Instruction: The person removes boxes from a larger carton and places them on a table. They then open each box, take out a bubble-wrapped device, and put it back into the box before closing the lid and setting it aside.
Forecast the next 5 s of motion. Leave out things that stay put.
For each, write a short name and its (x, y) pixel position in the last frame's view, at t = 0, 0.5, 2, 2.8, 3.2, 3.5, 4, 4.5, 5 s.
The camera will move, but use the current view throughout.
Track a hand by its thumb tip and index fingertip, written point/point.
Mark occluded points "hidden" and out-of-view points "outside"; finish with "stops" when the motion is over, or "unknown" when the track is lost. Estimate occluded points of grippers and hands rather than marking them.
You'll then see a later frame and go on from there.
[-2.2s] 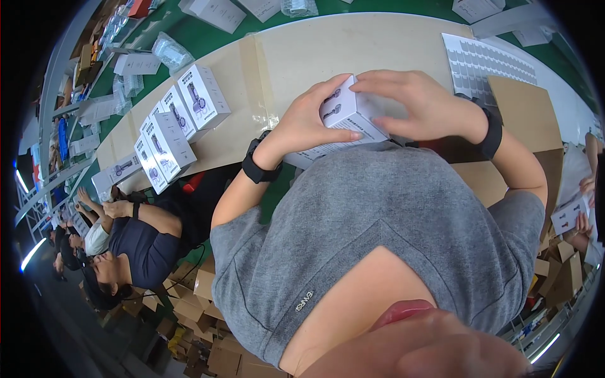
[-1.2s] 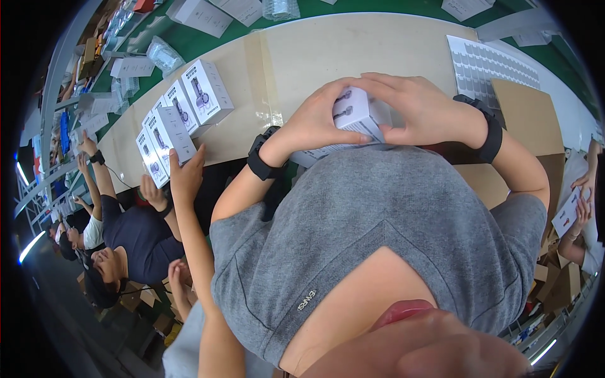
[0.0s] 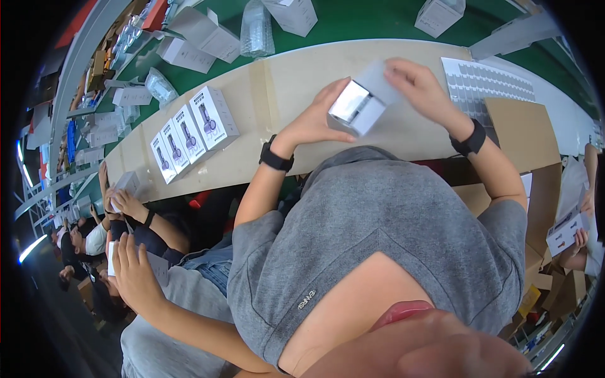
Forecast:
white product box: (357, 108) (348, 89) (341, 103) (349, 115) (359, 118) (362, 124) (246, 18) (237, 1) (230, 21)
bubble-wrapped device: hidden (345, 89) (325, 88) (339, 92) (355, 93) (386, 54) outside (288, 11) (280, 18)
left hand: (356, 136)/(353, 84) (328, 80)/(325, 90) (333, 103)/(333, 74) (351, 114)/(335, 76) (361, 123)/(345, 80) (363, 117)/(342, 70) (230, 8)/(208, 19) (246, 0)/(210, 16) (242, 131)/(207, 129)
right hand: (383, 85)/(379, 72) (371, 97)/(365, 85) (351, 98)/(343, 69) (345, 107)/(351, 85) (361, 96)/(368, 80) (438, 39)/(442, 6) outside (308, 29)/(302, 24) (313, 72)/(300, 60)

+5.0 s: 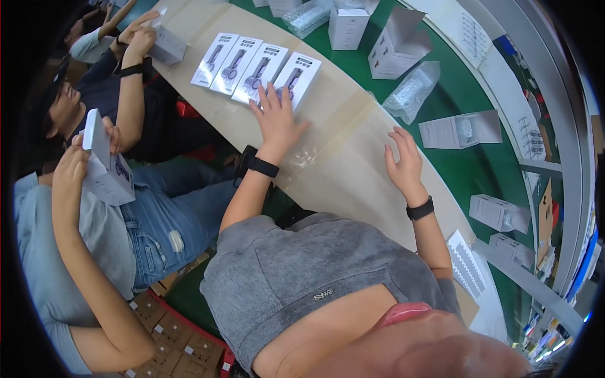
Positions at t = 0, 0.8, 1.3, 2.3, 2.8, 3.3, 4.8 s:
white product box: (295, 83) (402, 202) (424, 235) (412, 245) (424, 243) (406, 213) (397, 205)
left hand: (299, 118)/(286, 87) (405, 226)/(419, 166) (415, 249)/(443, 215) (399, 258)/(423, 227) (406, 252)/(432, 223) (408, 218)/(412, 193) (386, 207)/(391, 199)
right hand: (389, 147)/(394, 134) (423, 217)/(436, 178) (439, 252)/(449, 243) (425, 261)/(430, 249) (450, 254)/(454, 242) (441, 207)/(445, 193) (413, 216)/(411, 209)

